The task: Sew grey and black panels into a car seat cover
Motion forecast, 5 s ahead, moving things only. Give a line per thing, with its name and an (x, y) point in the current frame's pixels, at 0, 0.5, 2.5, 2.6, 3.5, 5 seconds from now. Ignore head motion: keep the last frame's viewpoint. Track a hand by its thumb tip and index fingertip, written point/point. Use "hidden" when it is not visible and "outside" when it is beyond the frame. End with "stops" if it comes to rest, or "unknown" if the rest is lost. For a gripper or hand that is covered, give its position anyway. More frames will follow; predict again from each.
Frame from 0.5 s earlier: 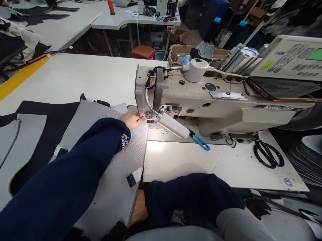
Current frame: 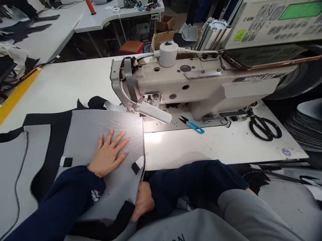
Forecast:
grey and black fabric seat cover: (91, 147) (88, 141) (89, 131) (88, 131) (83, 136) (82, 132)
left hand: (125, 153)/(128, 140) (126, 138)/(132, 129) (137, 124)/(139, 123) (137, 122)/(139, 122) (124, 140)/(139, 127) (128, 130)/(134, 125)

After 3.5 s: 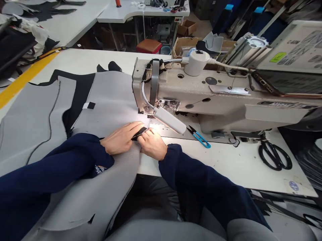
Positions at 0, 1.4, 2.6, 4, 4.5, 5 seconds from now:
grey and black fabric seat cover: (91, 127) (90, 123) (97, 116) (98, 144) (81, 173) (84, 127)
left hand: (130, 139)/(147, 129) (134, 129)/(141, 125) (137, 128)/(146, 127) (91, 135)/(88, 128) (90, 170)/(100, 166) (123, 153)/(130, 144)
right hand: (139, 146)/(139, 141) (145, 134)/(142, 128) (145, 141)/(142, 135) (147, 135)/(144, 129) unknown

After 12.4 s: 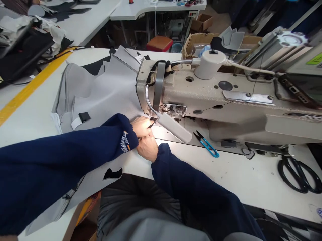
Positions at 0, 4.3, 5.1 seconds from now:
grey and black fabric seat cover: (93, 114) (41, 108) (39, 115)
left hand: (148, 129)/(151, 128) outside (151, 147)/(156, 147)
right hand: (139, 141)/(138, 140) (60, 191)/(51, 201) unknown

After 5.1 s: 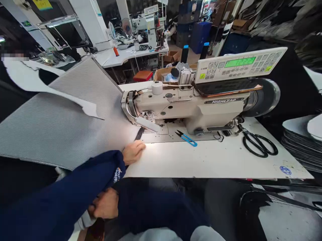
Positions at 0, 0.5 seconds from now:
grey and black fabric seat cover: (65, 134) (73, 134)
left hand: (143, 148)/(147, 148) (139, 143)/(136, 144)

